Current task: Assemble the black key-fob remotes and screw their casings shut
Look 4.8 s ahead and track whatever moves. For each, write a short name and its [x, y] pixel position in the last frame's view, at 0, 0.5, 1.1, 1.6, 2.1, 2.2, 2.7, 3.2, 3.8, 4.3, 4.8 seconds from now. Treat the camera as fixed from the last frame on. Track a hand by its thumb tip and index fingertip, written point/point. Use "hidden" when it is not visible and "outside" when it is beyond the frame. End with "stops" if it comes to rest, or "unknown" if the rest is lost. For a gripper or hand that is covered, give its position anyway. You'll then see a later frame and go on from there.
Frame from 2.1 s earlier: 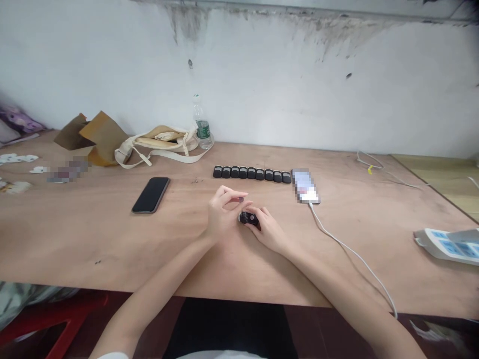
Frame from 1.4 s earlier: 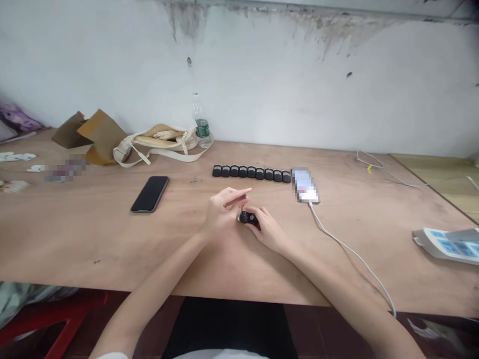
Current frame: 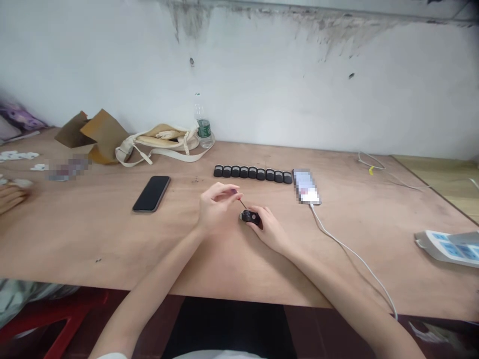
black key-fob remote: [251, 216] [262, 208] [263, 204] [275, 201] [272, 201] [271, 202] [269, 204] [269, 203] [268, 204] [265, 206] [253, 215]
small purple-handled screwdriver: [238, 196] [211, 205] [210, 205] [205, 206] stops
left hand: [238, 193]/[236, 187] [212, 204]/[204, 203] [213, 209]/[215, 202] [237, 204]/[245, 201] [232, 203]/[241, 200] [232, 203]/[241, 201] [233, 203]/[241, 201] [233, 203]/[241, 201] [232, 203]/[241, 201] [233, 203]/[241, 201] [252, 220]/[258, 209]
right hand: [251, 222]/[247, 208] [264, 201]/[259, 203] [260, 209]/[263, 198] [277, 193]/[274, 199] [269, 199]/[270, 200] [268, 199]/[269, 201] [269, 200]/[266, 203] [266, 203]/[267, 203] [268, 203]/[265, 204] [263, 202]/[263, 208] [259, 208]/[256, 206]

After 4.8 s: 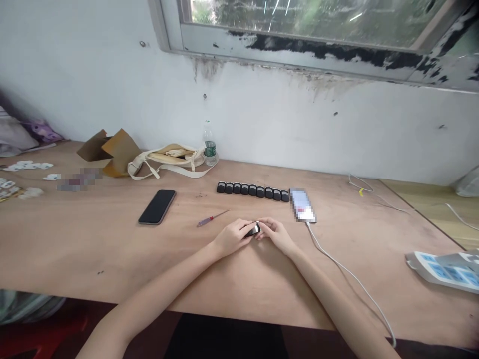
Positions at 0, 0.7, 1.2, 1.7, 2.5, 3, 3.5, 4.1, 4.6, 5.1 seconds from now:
black key-fob remote: [253, 230] [213, 187] stops
black key-fob remote: [221, 187] [221, 187] [221, 187] [258, 227] [258, 228] [256, 227] [253, 233] [253, 228] stops
small purple-handled screwdriver: [211, 219] [211, 219] [211, 219] [211, 219] [205, 211] [194, 198] [192, 201] [189, 195] stops
left hand: [252, 236]/[258, 225] [219, 187]/[216, 186] [225, 191]/[225, 176] [257, 226]/[258, 221] [211, 208]/[211, 212] [195, 198]/[197, 199] [192, 201]/[194, 200] [191, 194]/[190, 195] stops
right hand: [259, 224]/[256, 222] [260, 223]/[255, 226] [260, 223]/[254, 226] [254, 234]/[256, 216] [256, 232]/[255, 218] [262, 229]/[255, 215] [248, 237]/[245, 228] [254, 232]/[247, 223] stops

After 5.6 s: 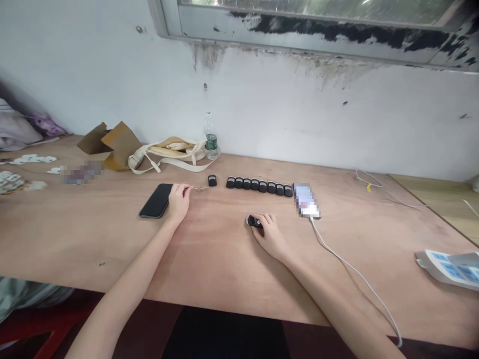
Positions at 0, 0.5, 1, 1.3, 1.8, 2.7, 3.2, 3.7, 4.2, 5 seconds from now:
small purple-handled screwdriver: [192, 188] [192, 188] [192, 188] [192, 188] [206, 193] [231, 212] stops
left hand: [191, 187]/[192, 189] [190, 187]/[191, 190] [190, 187]/[191, 189] [191, 187]/[191, 190] [205, 193]/[205, 194] [230, 212]/[231, 216] stops

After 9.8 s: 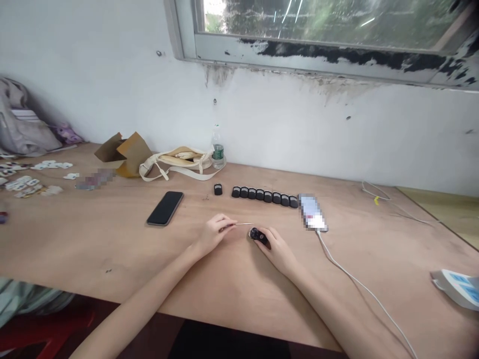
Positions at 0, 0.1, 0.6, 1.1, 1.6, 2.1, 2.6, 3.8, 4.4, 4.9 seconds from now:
small purple-handled screwdriver: [234, 225] [231, 223] [239, 209] [235, 210] [243, 218] [244, 217] [246, 222] [249, 222] [245, 224] [244, 225]
left hand: [235, 226]/[236, 224] [235, 224]/[232, 221] [250, 209]/[248, 207] [242, 207]/[238, 200] [247, 214]/[247, 202] [247, 214]/[247, 204] [251, 220]/[254, 211] [253, 222]/[258, 214] [251, 220]/[252, 216] [251, 221]/[249, 219]
right hand: [258, 240]/[254, 231] [258, 241]/[253, 231] [259, 243]/[254, 234] [258, 242]/[253, 234] [256, 246]/[250, 237] stops

